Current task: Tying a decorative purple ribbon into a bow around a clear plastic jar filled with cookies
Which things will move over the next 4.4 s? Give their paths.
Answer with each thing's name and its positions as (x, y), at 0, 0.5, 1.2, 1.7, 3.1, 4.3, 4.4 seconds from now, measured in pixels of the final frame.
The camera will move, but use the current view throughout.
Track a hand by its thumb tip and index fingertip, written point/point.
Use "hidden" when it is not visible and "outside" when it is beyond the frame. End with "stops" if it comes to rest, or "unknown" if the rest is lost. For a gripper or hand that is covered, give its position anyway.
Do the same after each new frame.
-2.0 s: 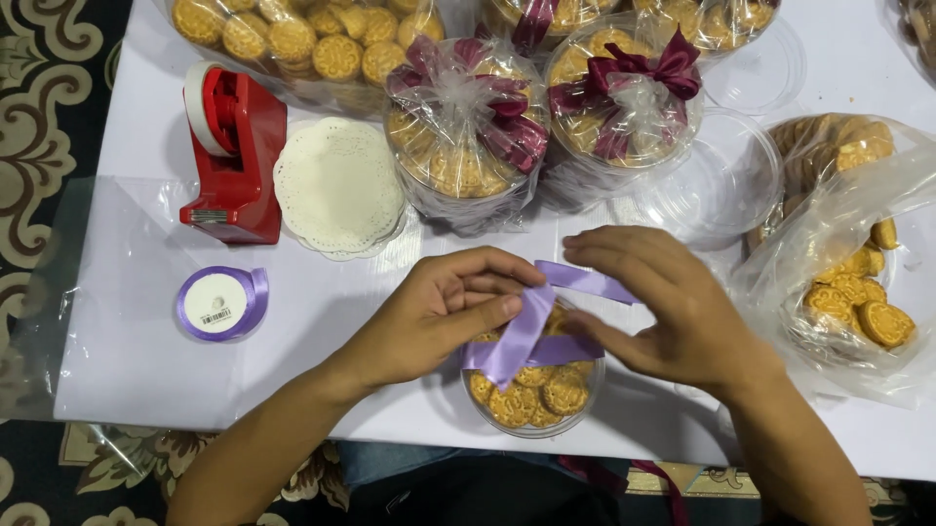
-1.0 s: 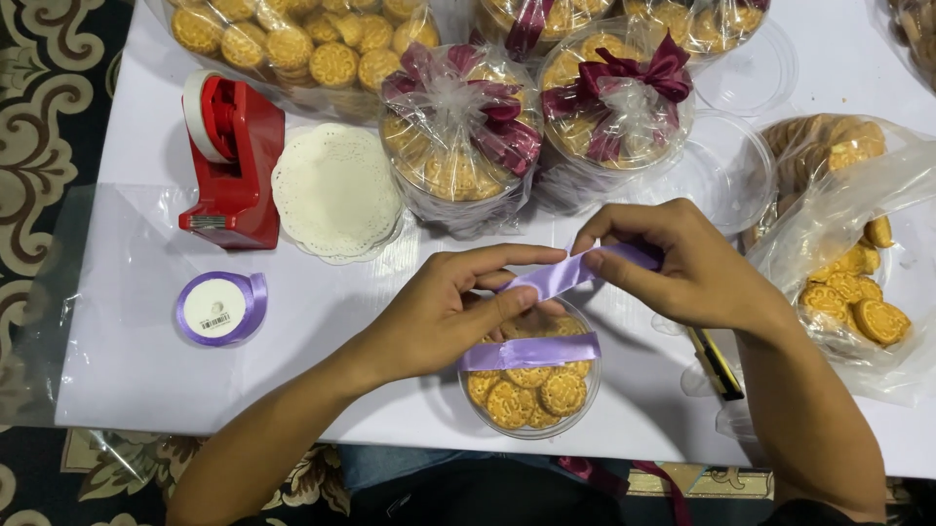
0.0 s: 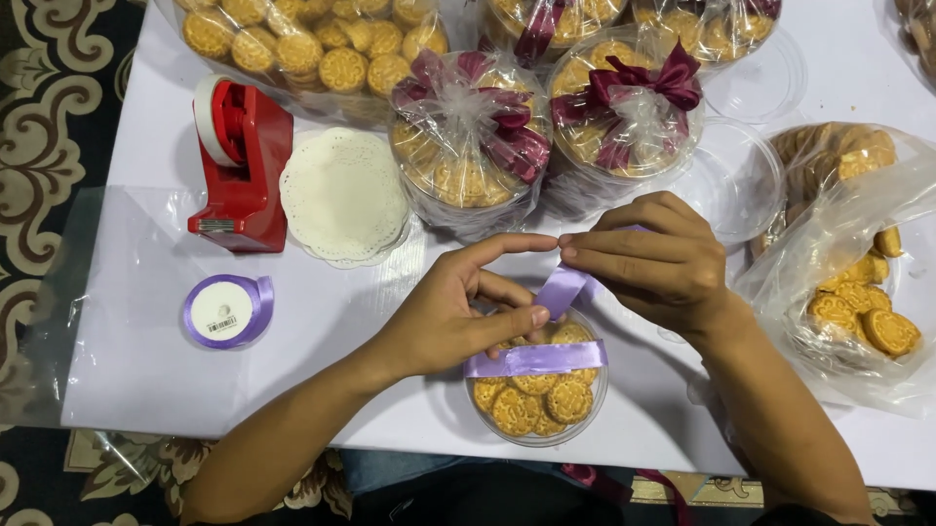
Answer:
loose purple satin ribbon piece: (565, 286) (556, 303) (620, 325) (579, 333) (595, 316) (531, 309) (516, 277)
left hand: (545, 319)/(560, 242) (551, 335)/(572, 267) (529, 326)/(598, 280) (565, 385)/(591, 259) (566, 330)/(557, 239) (559, 368)/(519, 161) (548, 309)/(491, 136)
right hand: (588, 261)/(565, 255) (542, 296)/(536, 273) (601, 269)/(611, 327) (578, 273)/(566, 264) (632, 310)/(600, 336) (529, 308)/(521, 310) (525, 319)/(518, 328)

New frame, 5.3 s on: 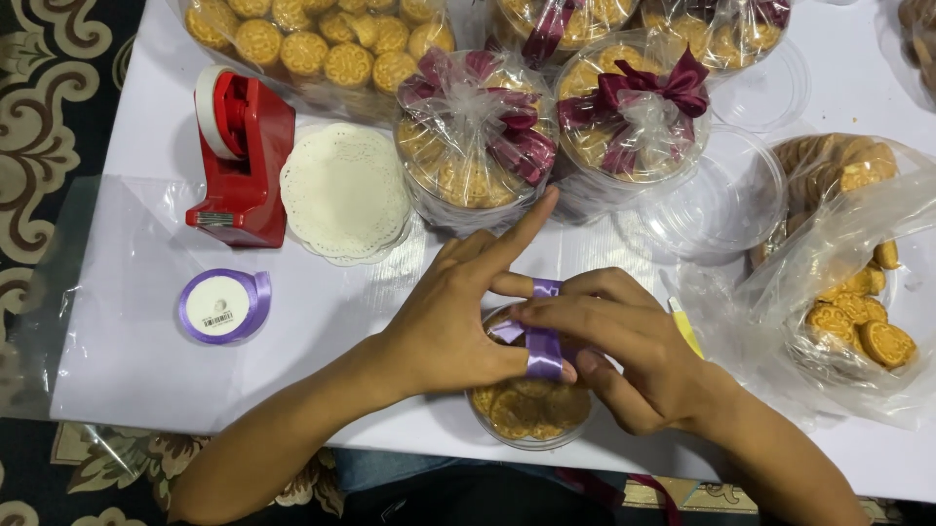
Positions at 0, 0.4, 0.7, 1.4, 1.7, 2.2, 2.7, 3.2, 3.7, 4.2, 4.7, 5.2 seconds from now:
loose purple satin ribbon piece: (543, 339) (542, 335) (521, 283) (524, 301) (530, 322) (524, 320) (574, 279) (579, 270) (566, 262) (561, 272) (564, 279) (576, 279)
left hand: (563, 360)/(551, 196) (563, 326)/(554, 215) (539, 317)/(496, 170) (563, 318)/(546, 213) (560, 347)/(556, 250) (558, 362)/(560, 298) (511, 314)/(582, 300) (539, 309)/(553, 227) (557, 323)/(570, 267) (549, 312)/(573, 278) (541, 308)/(565, 286) (535, 299)/(556, 276)
right hand: (586, 355)/(529, 317) (552, 327)/(584, 331) (539, 376)/(551, 365) (615, 279)/(577, 299) (545, 315)/(528, 285) (539, 294)/(531, 263) (598, 231)/(610, 219) (611, 246)/(607, 246) (594, 239)/(589, 206) (567, 277)/(565, 272) (579, 274)/(567, 265) (512, 318)/(526, 323)

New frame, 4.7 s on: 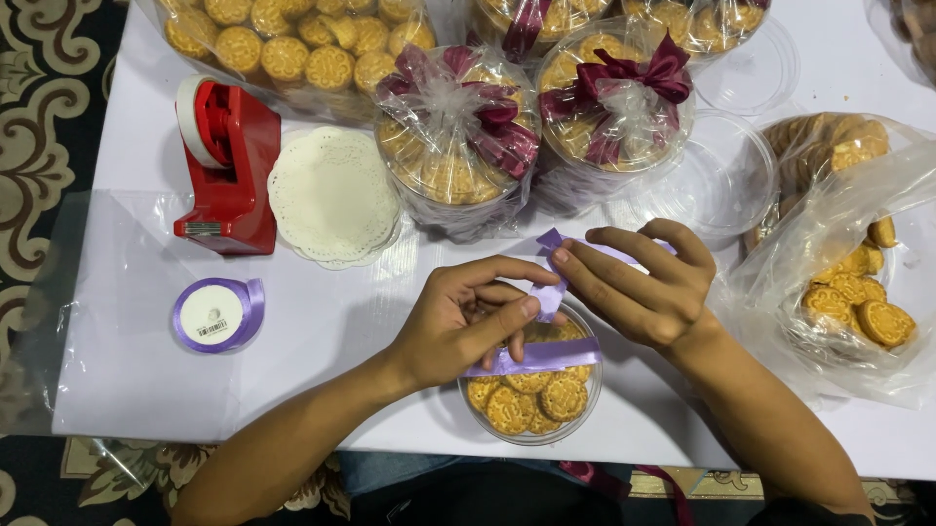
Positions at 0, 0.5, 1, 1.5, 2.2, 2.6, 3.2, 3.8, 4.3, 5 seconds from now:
loose purple satin ribbon piece: (554, 275) (566, 274) (601, 326) (568, 290) (567, 302) (558, 296) (507, 300) (557, 340) (534, 340) (514, 292)
left hand: (532, 305)/(555, 281) (524, 296)/(544, 272) (531, 318)/(567, 275) (547, 358)/(560, 245) (549, 335)/(566, 237) (543, 356)/(515, 196) (518, 277)/(444, 179) (560, 379)/(561, 250) (555, 392)/(527, 213) (540, 329)/(464, 159)
right hand: (569, 269)/(557, 261) (505, 316)/(520, 320) (579, 258)/(594, 308) (580, 252)/(622, 282) (592, 258)/(564, 251) (555, 260)/(544, 253) (547, 372)/(544, 403) (569, 267)/(544, 303) (543, 316)/(521, 289) (552, 345)/(547, 328)

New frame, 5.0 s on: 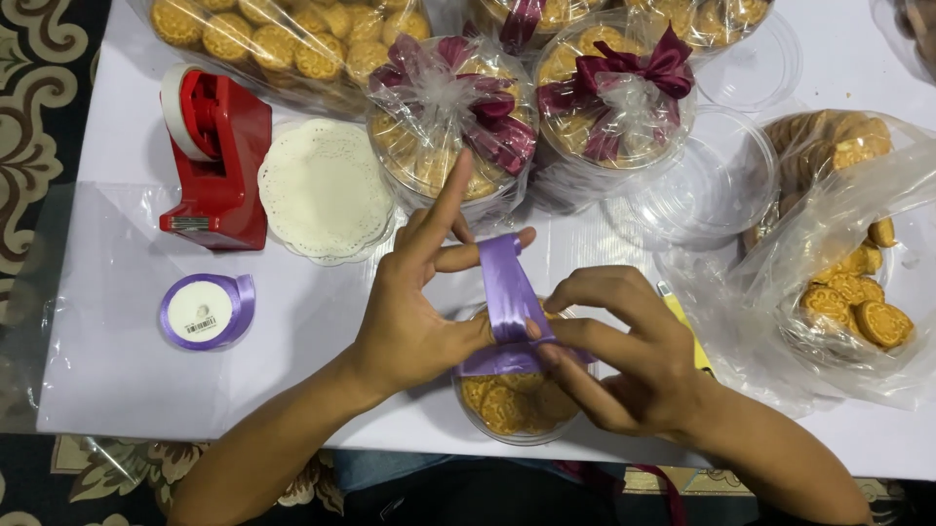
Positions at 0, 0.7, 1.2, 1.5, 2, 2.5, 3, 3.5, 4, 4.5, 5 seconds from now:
loose purple satin ribbon piece: (510, 292) (518, 324) (525, 326) (509, 308) (538, 316) (522, 310) (535, 307) (526, 310) (530, 308) (515, 283) (533, 293)
left hand: (537, 330)/(460, 155) (541, 337)/(503, 186) (537, 322)/(518, 213) (509, 306)/(487, 199) (572, 369)/(494, 213) (559, 349)/(490, 218) (567, 347)/(524, 237) (552, 340)/(509, 243) (559, 357)/(507, 227) (544, 309)/(493, 198) (556, 339)/(524, 212)
right hand: (549, 347)/(544, 329) (530, 357)/(522, 302) (542, 335)/(529, 336) (521, 336)/(534, 355) (552, 311)/(570, 291) (536, 316)/(537, 282) (559, 279)/(560, 278) (525, 296)/(529, 297) (557, 298)/(556, 295) (524, 281)/(515, 257) (540, 283)/(538, 272)

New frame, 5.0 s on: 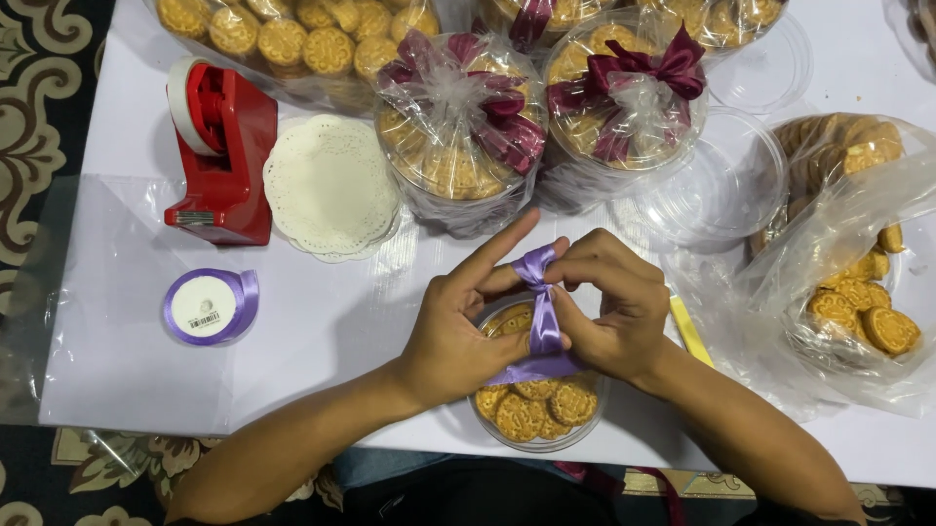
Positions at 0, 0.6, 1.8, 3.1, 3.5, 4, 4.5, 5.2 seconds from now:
loose purple satin ribbon piece: (541, 294) (536, 305) (519, 327) (536, 290) (528, 301) (531, 296) stops
left hand: (564, 341)/(533, 212) (563, 324)/(571, 264) (524, 328)/(531, 314) (530, 308)/(557, 280) (525, 303)/(547, 264) (530, 292)/(545, 256) (523, 304)/(544, 281) (529, 286)/(526, 258)
right hand: (548, 283)/(546, 272) (539, 282)/(550, 285) (535, 338)/(524, 330) (548, 298)/(553, 287) (551, 306)/(542, 297) (544, 301)/(540, 292) (549, 292)/(532, 288) (542, 288)/(535, 283)

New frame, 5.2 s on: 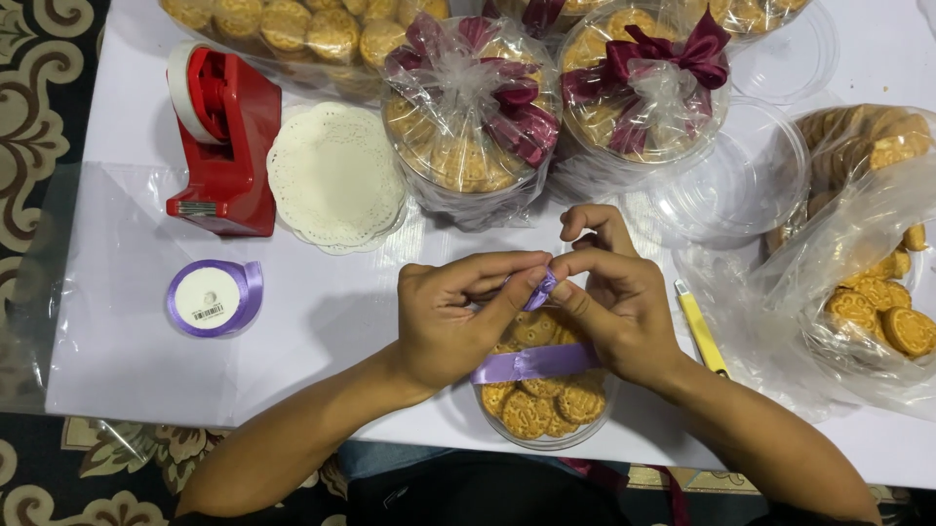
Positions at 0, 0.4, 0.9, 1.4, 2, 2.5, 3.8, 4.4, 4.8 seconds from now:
loose purple satin ribbon piece: (541, 289) (543, 284) (541, 285) (531, 276) (534, 258) (540, 248) (530, 248) (540, 255) (559, 271)
left hand: (540, 284)/(536, 255) (533, 300)/(546, 276) (533, 286)/(535, 274) (549, 299)/(538, 282) (535, 279)/(532, 277) (538, 278)/(540, 268) (530, 267)/(541, 247) (530, 267)/(531, 246) (555, 301)/(557, 290)
right hand: (552, 286)/(545, 280) (561, 292)/(552, 286) (553, 293)/(550, 287) (552, 290)/(547, 276) (545, 275)/(541, 269) (573, 254)/(550, 260) (557, 283)/(553, 275) (586, 269)/(570, 283) (618, 241)/(620, 251)

